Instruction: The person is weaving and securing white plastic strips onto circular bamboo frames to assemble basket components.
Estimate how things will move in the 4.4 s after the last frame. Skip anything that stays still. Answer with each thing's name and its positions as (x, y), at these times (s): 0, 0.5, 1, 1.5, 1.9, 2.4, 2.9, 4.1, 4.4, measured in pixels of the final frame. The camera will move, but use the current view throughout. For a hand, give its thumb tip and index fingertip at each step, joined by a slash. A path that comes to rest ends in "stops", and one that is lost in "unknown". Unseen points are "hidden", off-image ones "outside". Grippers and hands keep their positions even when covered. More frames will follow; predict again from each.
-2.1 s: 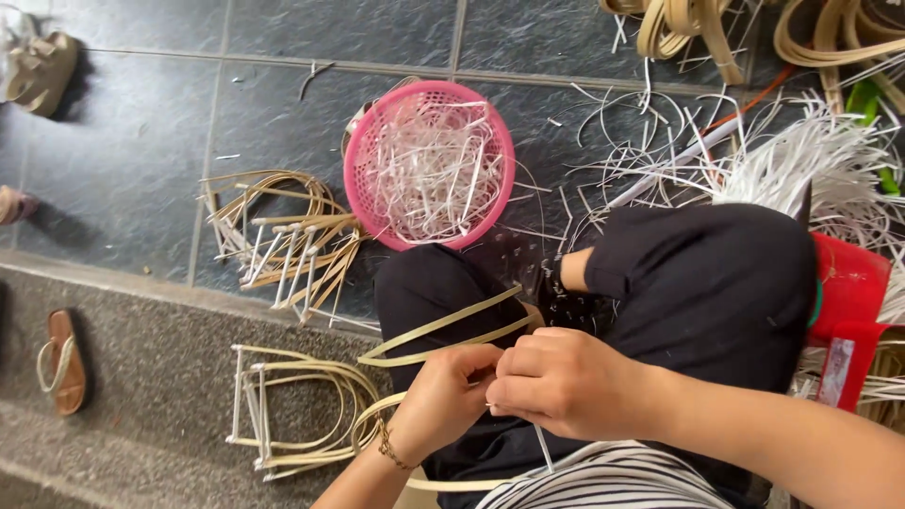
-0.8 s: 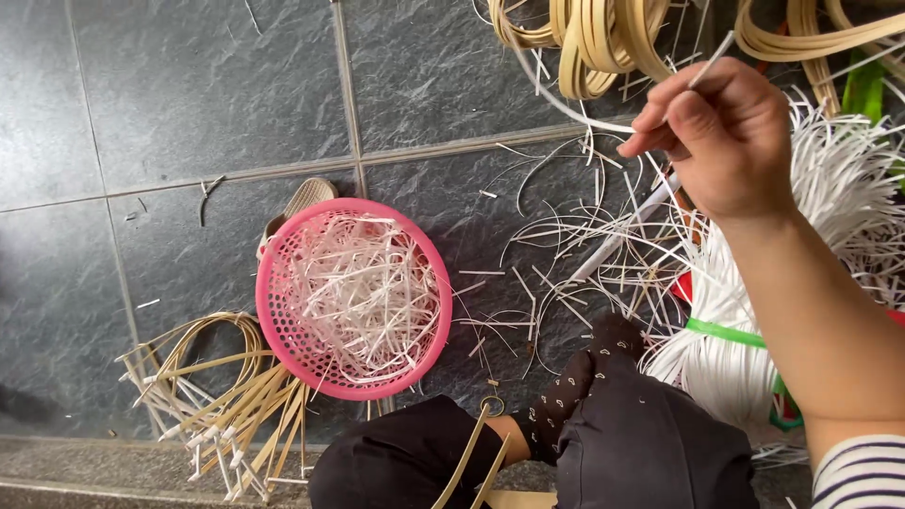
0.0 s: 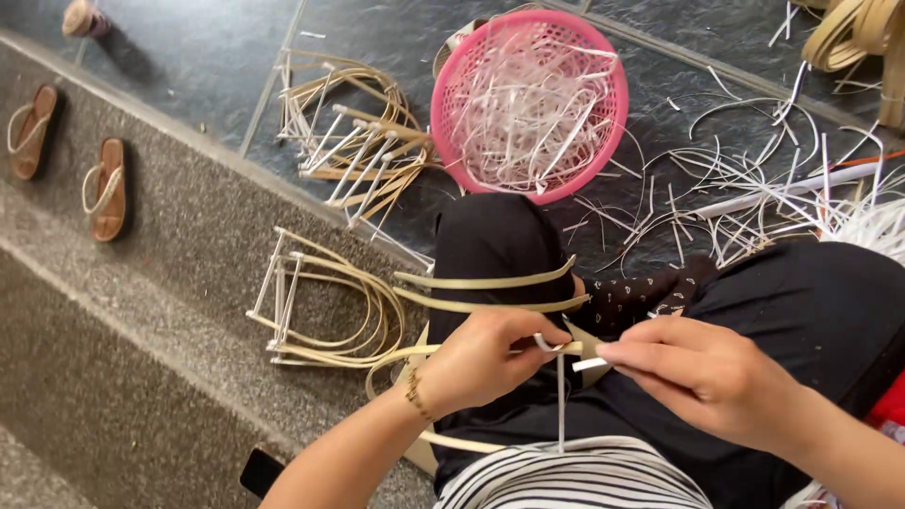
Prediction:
U-shaped bamboo frame with white crossbar: (403, 353) (387, 400) (391, 407) (394, 410) (402, 400) (425, 382) (437, 392) (431, 407) (432, 440)
single white plastic strip: (590, 363) (693, 346) (717, 364) (672, 421) (665, 419) (670, 429) (639, 422) (661, 466) (702, 503)
left hand: (544, 354)/(559, 338) (554, 413)/(568, 398) (562, 430)/(581, 412) (555, 415)/(582, 397) (560, 409)/(572, 395) (575, 430)/(606, 414) (584, 429)/(612, 412) (612, 465)/(591, 451) (619, 484)/(599, 489)
right hand: (634, 373)/(609, 341) (627, 435)/(595, 411) (637, 446)/(608, 424) (574, 466)/(554, 447) (559, 470)/(546, 445) (581, 365)/(582, 398) (618, 388)/(624, 390) (650, 452)/(635, 430) (623, 461)/(627, 460)

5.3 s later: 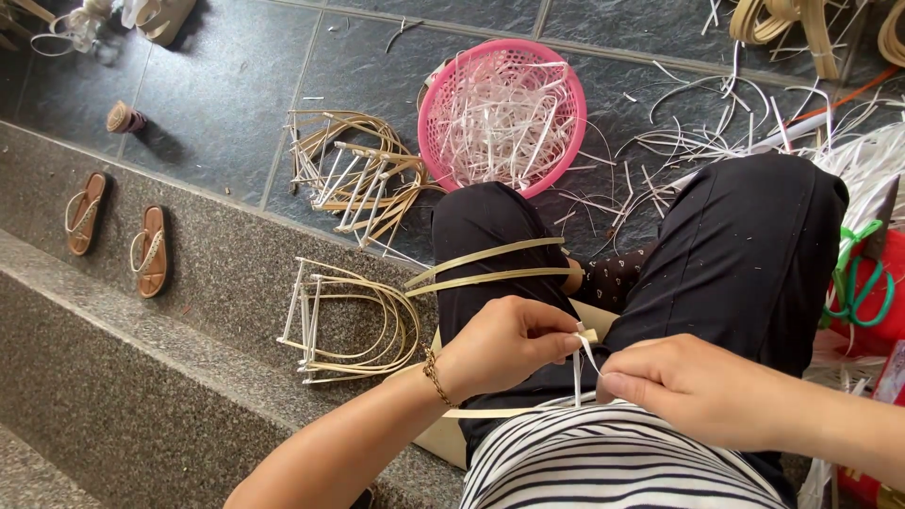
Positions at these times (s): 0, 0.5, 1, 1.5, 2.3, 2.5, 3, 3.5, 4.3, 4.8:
U-shaped bamboo frame with white crossbar: (474, 413) hidden hidden hidden hidden hidden (527, 445) (484, 412) (493, 411) (420, 377)
single white plastic strip: (590, 356) (663, 237) (574, 317) (583, 316) (583, 341) (566, 326) (562, 323) (568, 252) (548, 235) (525, 246)
left hand: (578, 346)/(578, 337) (589, 392)/(586, 393) (611, 388)/(611, 395) (602, 374)/(604, 400) (603, 405)/(597, 421) (604, 403)/(598, 420) (601, 410)/(600, 414) (596, 364)/(591, 374) (579, 357)/(567, 353) (579, 376)/(581, 356)
right hand: (612, 382)/(611, 397) (622, 366)/(591, 347) (642, 391)/(638, 373) (621, 389)/(628, 379) (615, 410)/(625, 406) (608, 408)/(615, 400) (571, 352)/(572, 341) (578, 335)/(591, 338) (547, 257)/(555, 280) (527, 266)/(540, 287)

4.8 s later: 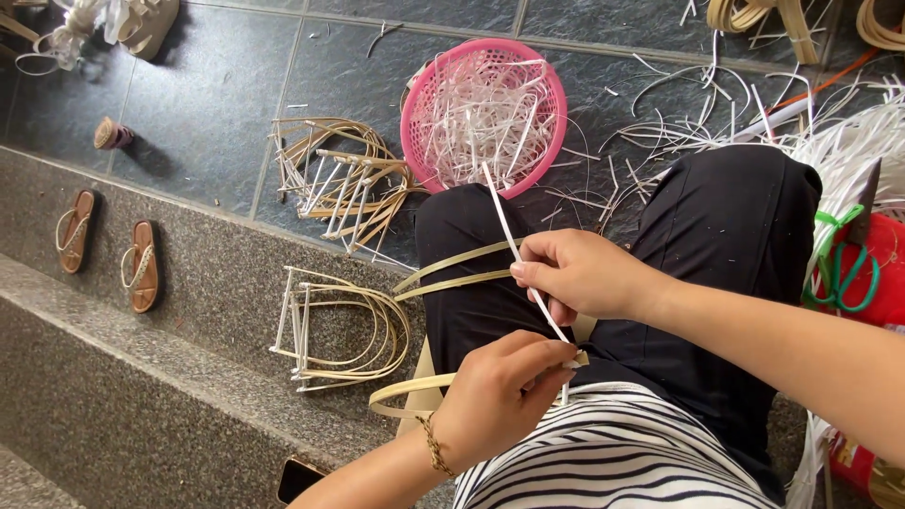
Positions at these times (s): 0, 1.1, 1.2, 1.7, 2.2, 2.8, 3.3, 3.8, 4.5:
U-shaped bamboo frame with white crossbar: (410, 385) (400, 354) (398, 353) (407, 366) (409, 348) (440, 340) (438, 336) (437, 334) (443, 341)
single white plastic strip: (512, 247) (587, 417) (583, 413) (537, 284) (550, 215) (596, 261) (623, 287) (599, 275) (597, 287)
left hand: (570, 377)/(571, 357) (556, 351)/(552, 320) (558, 344)/(549, 327) (560, 343)/(555, 345) (551, 318)/(544, 320) (587, 300)/(580, 296) (573, 312)/(574, 301) (582, 307)/(574, 307) (574, 326)/(576, 311)
right hand: (515, 267)/(529, 288) (605, 393)/(585, 375) (600, 388)/(580, 368) (549, 297)/(562, 332) (554, 236)/(550, 254) (607, 250)/(607, 244) (611, 335)/(602, 288) (583, 342)/(570, 268) (570, 277)/(577, 269)

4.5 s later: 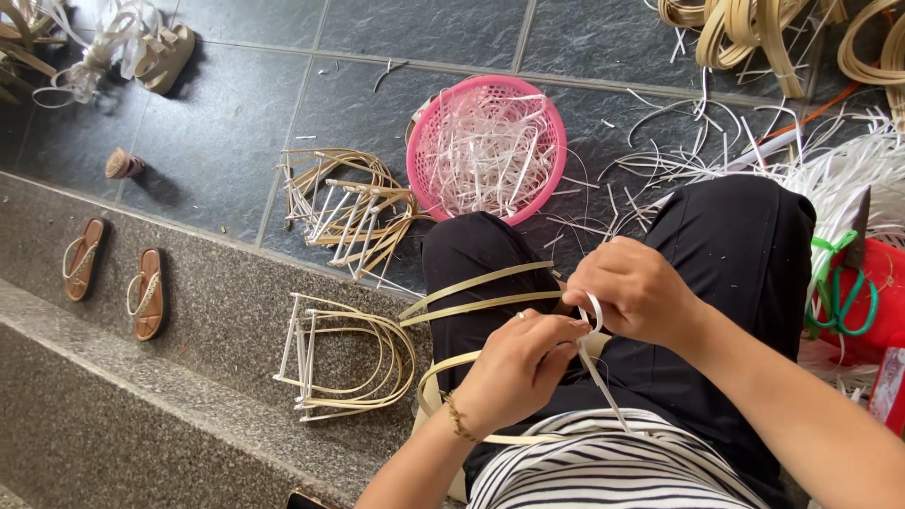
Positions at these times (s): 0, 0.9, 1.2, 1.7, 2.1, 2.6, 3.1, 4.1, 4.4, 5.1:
U-shaped bamboo frame with white crossbar: (445, 363) (478, 428) (448, 349) (541, 412) (576, 348) (562, 318) (578, 187) (322, 368) (294, 387) hidden
single white plastic strip: (595, 308) (562, 309) (534, 353) (477, 324) (506, 251) (525, 214) (572, 213) hidden hidden hidden
green-handled scissors: (850, 266) (850, 266) (850, 266) (850, 266) (813, 254) (743, 279) (620, 324) hidden hidden (862, 283)
long curved bamboo strip: (477, 280) (477, 280) (477, 280) (477, 280) (477, 280) (477, 280) (477, 280) (477, 280) (477, 280) (310, 232)
left hand: (573, 347)/(575, 333) (554, 319)/(564, 302) (545, 315)/(558, 304) (481, 297)/(499, 272) (480, 221)/(490, 193) (489, 196)/(509, 179) (523, 233)/(528, 215) (239, 383)/(241, 388) (395, 312)/(379, 296) (278, 345)/(272, 313)
right hand: (568, 298)/(575, 290) (564, 352)/(579, 349) (507, 427)/(541, 436) (791, 255)/(785, 254) (789, 303)/(843, 266) (788, 305)/(801, 303) (630, 354)/(608, 332) unknown

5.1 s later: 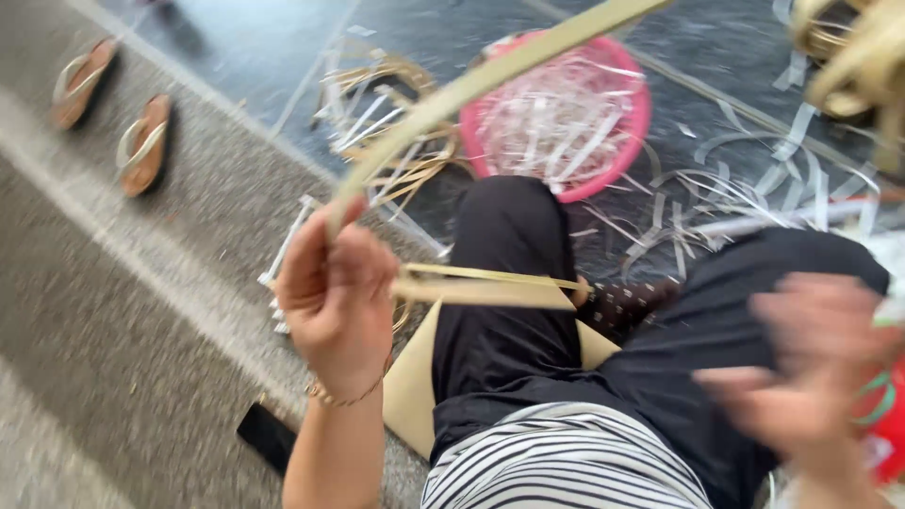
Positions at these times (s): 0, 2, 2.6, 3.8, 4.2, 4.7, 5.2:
long curved bamboo strip: (389, 141) hidden (474, 310) (433, 321) (438, 380) (441, 372) (447, 314)
short bamboo stick: hidden hidden (722, 278) (584, 333) (616, 309) (619, 369) (585, 368)
left hand: (354, 243)/(354, 208) (426, 222)/(431, 200) (608, 367)/(610, 322) (586, 316)/(584, 265) (522, 308)/(542, 267) (458, 250)/(468, 223) (569, 310)/(579, 296)
right hand: (658, 395)/(676, 329) outside (726, 281)/(690, 297) (582, 351)/(567, 334) (634, 352)/(613, 325) (611, 366)/(595, 371) (581, 375)/(568, 379)

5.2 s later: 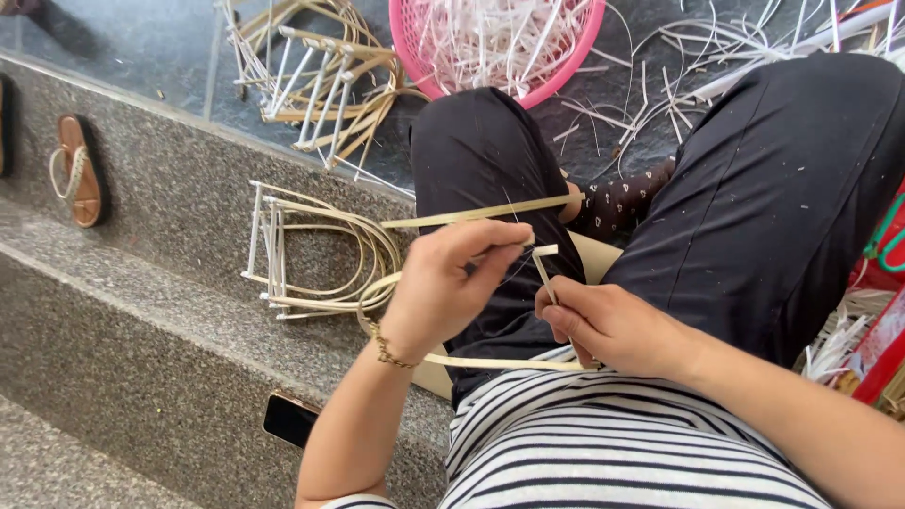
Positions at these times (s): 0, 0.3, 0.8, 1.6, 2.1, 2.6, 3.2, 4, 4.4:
green-handled scissors: (888, 233) (888, 233) (888, 233) (888, 233) (888, 233) (888, 233) outside outside outside
long curved bamboo strip: (372, 297) (377, 289) (386, 289) (427, 217) (403, 193) (387, 211) (406, 192) stops
short bamboo stick: (554, 300) (552, 298) (552, 298) (551, 304) (526, 298) (480, 290) (523, 294) (517, 291) (531, 293)
bundle of white strips with green tie: outside outside outside outside outside outside (874, 122) stops
left hand: (513, 250)/(519, 231) (536, 253)/(543, 239) (534, 254)/(542, 240) (508, 243)/(508, 232) (484, 239)/(482, 232) (453, 244)/(448, 239) (478, 229)/(479, 225) (471, 225)/(470, 220) (484, 226)/(486, 219)
right hand: (550, 310)/(541, 315) (546, 310)/(539, 315) (548, 308)/(541, 317) (847, 227)/(850, 227) (812, 119)/outside (867, 153)/outside outside (838, 220)/(842, 225) (831, 220)/(837, 221)

